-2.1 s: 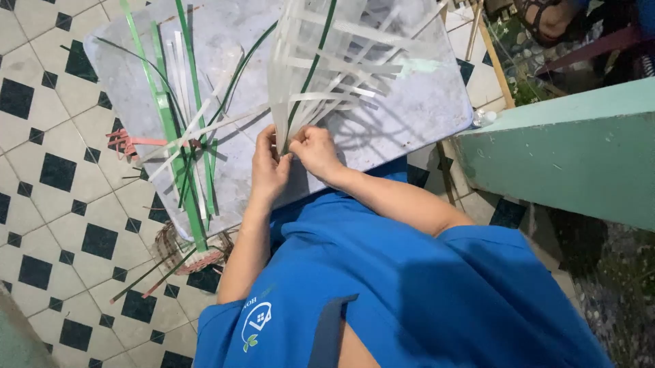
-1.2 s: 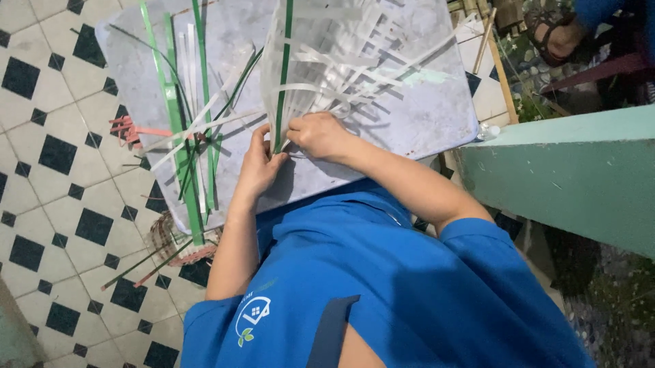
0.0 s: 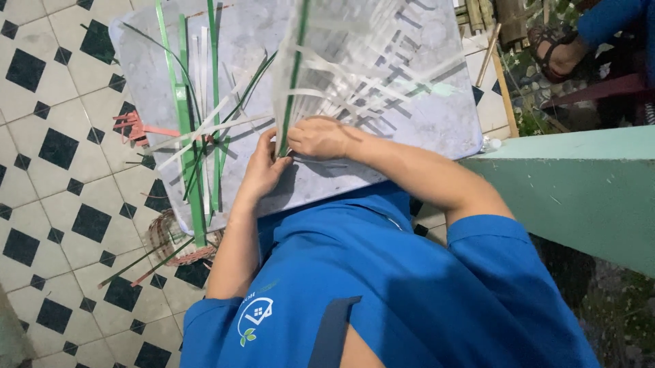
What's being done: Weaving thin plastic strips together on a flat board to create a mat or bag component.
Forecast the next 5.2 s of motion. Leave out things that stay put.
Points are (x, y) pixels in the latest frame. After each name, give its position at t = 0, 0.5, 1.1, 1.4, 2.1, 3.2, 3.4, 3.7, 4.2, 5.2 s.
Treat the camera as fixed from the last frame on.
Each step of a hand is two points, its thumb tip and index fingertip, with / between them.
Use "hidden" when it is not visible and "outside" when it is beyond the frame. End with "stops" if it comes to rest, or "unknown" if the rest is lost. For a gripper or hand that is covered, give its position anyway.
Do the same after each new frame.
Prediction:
woven white plastic strip mat with green stripe: (333, 59) (344, 60) (338, 66) (338, 62) (320, 53) (346, 53) (336, 50) (353, 56) (347, 52) (336, 39)
left hand: (290, 160)/(280, 130) (290, 148)/(282, 122) (322, 141)/(324, 129) (325, 133)/(321, 121) (320, 127)/(322, 122) (335, 146)/(331, 120) (343, 135)/(339, 110) (340, 136)/(345, 117) (347, 129)/(344, 115) (350, 131)/(346, 111)
right hand: (290, 140)/(295, 143) (303, 150)/(295, 134) (311, 152)/(306, 148) (321, 158)/(319, 152) (344, 132)/(342, 119) (349, 105)/(346, 96) (356, 113)/(349, 114) (386, 84)/(401, 60) (380, 56)/(379, 51) (372, 67)/(373, 57)

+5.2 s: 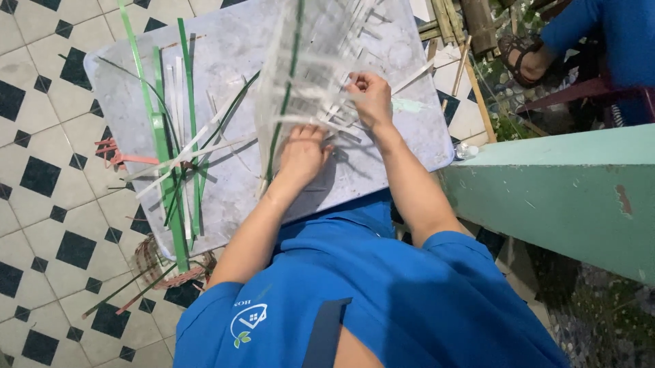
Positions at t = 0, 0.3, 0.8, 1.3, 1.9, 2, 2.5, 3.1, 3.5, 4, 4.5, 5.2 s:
woven white plastic strip mat with green stripe: (312, 63) (310, 65) (321, 68) (321, 67) (324, 79) (326, 76) (324, 72) stops
left hand: (331, 149)/(326, 131) (315, 145)/(320, 139) (325, 142)/(319, 136) (328, 126)/(330, 97) (323, 125)/(329, 100) (323, 123)/(328, 99) (336, 131)/(326, 104) (337, 124)/(339, 103) (344, 135)/(344, 104) (325, 129)/(351, 117) (338, 133)/(348, 115) (335, 135)/(349, 114)
right hand: (349, 87)/(349, 78) (349, 92)/(349, 80) (359, 114)/(360, 109) (357, 114)/(357, 105) (356, 114)/(361, 104) (354, 114)/(360, 102) (354, 110)/(355, 97) (359, 107)/(356, 99) (355, 104)/(358, 89) (369, 99)/(361, 89) (365, 103)/(357, 89) (372, 108)/(374, 86)

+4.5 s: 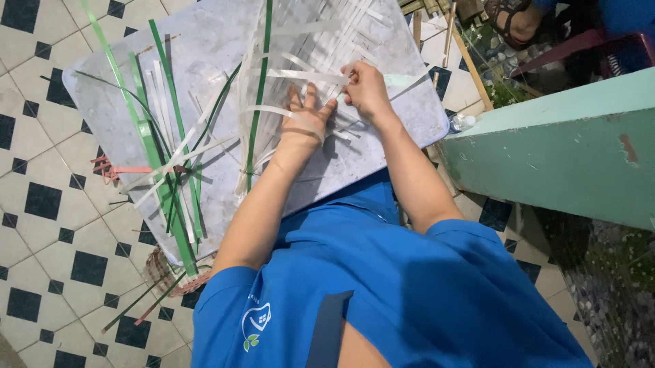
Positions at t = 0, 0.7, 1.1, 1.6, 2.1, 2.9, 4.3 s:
right hand: (350, 86)/(340, 73) (357, 90)/(356, 66) (350, 86)/(343, 82) (342, 82)/(337, 83) (360, 74)/(356, 59) (362, 83)/(355, 79) (348, 80)/(351, 66)

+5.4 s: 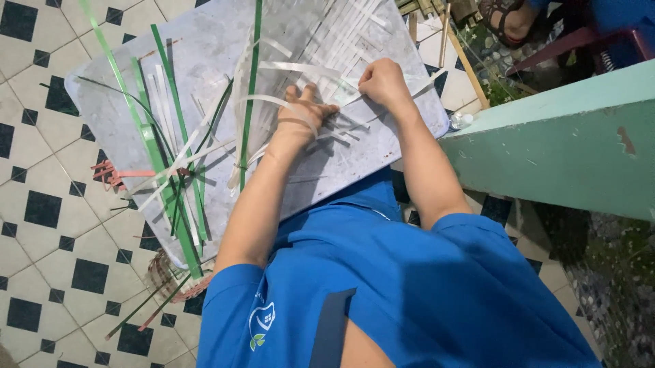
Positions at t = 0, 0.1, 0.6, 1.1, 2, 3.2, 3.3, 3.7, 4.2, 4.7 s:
left hand: (318, 115)/(337, 108) (315, 113)/(338, 107) (321, 136)/(339, 109) (316, 115)/(339, 106) (324, 113)/(332, 107) (326, 96)/(345, 85) (327, 96)/(345, 86) (325, 101)/(345, 85) (329, 106)/(345, 86) (325, 99)/(343, 86)
right hand: (369, 90)/(361, 92) (370, 89)/(363, 94) (369, 78)/(362, 85) (373, 80)/(361, 79) (349, 68)/(343, 65) (371, 63)/(367, 60) (369, 71)/(370, 76) (369, 67)/(373, 66) (372, 73)/(364, 61) (360, 66)/(358, 52)

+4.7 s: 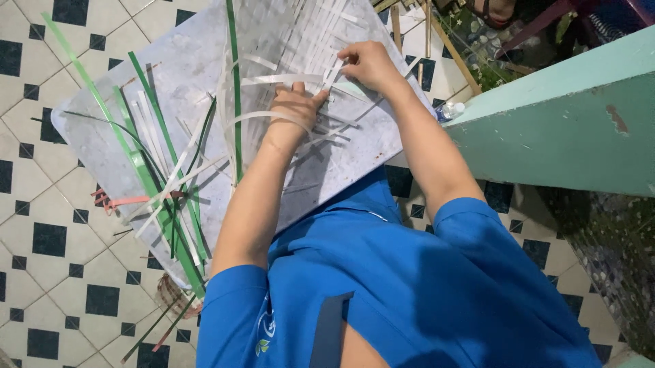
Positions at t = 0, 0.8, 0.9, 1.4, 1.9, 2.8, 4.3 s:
woven white plastic strip mat with green stripe: (283, 63) (284, 62) (283, 63) (282, 62) (281, 63) (279, 70) (284, 88)
left hand: (309, 107)/(327, 92) (304, 107)/(328, 91) (306, 109)/(327, 92) (309, 106)/(328, 93) (312, 110)/(327, 91) (314, 117)/(315, 89) (293, 146)/(294, 124)
right hand: (341, 70)/(338, 57) (342, 53)/(338, 49) (342, 53)/(336, 49) (340, 56)/(331, 55) (341, 73)/(336, 73) (354, 69)/(349, 55) (340, 115)/(319, 90)

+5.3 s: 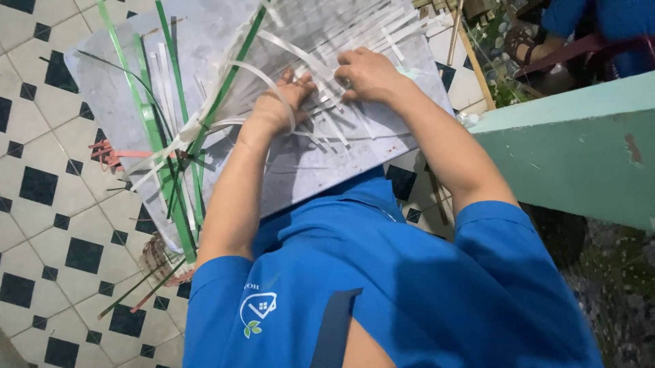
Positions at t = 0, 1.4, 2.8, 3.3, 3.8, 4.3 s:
woven white plastic strip mat with green stripe: (302, 63) (296, 63) (289, 51) (277, 52) (306, 51) (305, 47)
long white plastic strip: hidden hidden (373, 124) (318, 94) (343, 125) (353, 94)
left hand: (305, 117)/(315, 86) (324, 106)/(329, 76) (327, 93)/(323, 65) (312, 100)/(291, 51) (327, 95)/(340, 71) (330, 87)/(332, 56)
right hand: (344, 101)/(345, 84) (330, 117)/(325, 97) (464, 174)/(448, 165) (376, 128)/(360, 118) (389, 150)/(373, 142) (365, 118)/(372, 87)

